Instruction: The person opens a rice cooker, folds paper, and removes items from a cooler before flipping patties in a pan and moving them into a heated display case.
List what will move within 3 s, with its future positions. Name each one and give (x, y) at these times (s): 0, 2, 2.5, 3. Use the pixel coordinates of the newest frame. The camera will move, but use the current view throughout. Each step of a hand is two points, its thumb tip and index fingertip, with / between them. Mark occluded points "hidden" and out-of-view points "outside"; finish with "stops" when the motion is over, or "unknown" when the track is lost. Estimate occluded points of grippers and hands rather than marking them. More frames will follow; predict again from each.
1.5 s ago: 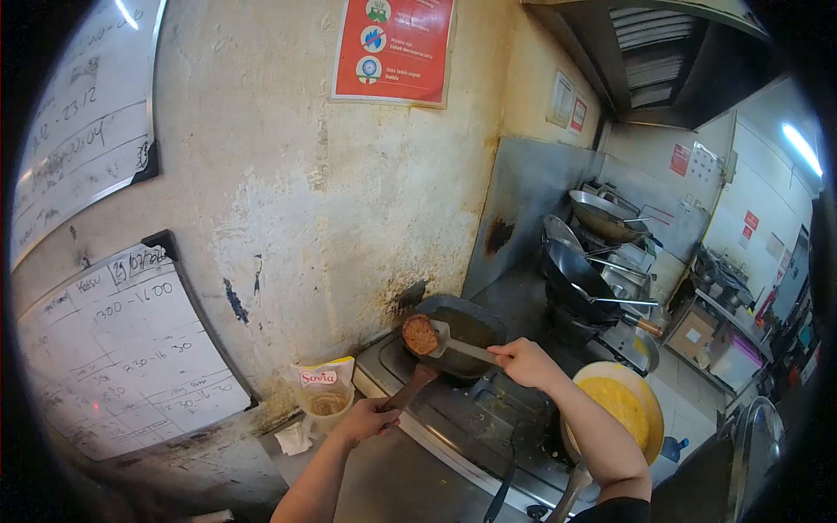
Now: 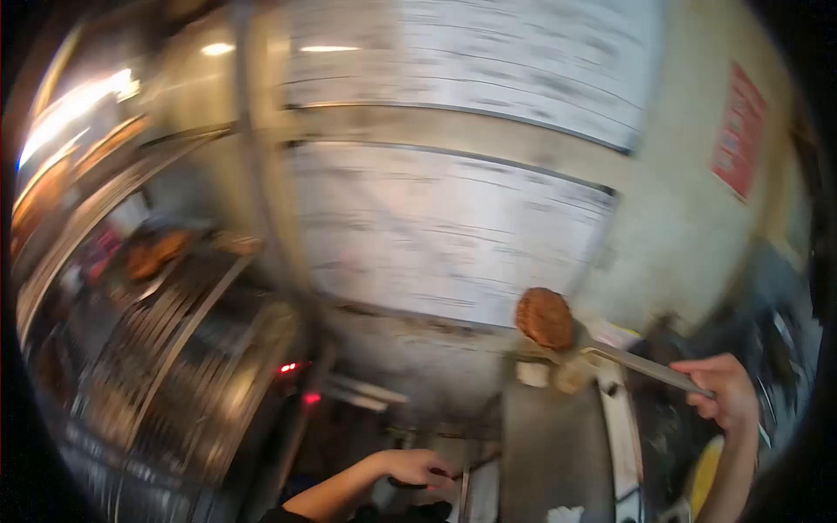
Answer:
slotted spatula: (623, 358) (105, 242) (401, 377) (696, 386)
right hand: (697, 379)/(681, 371) (122, 228)/(124, 223) unknown

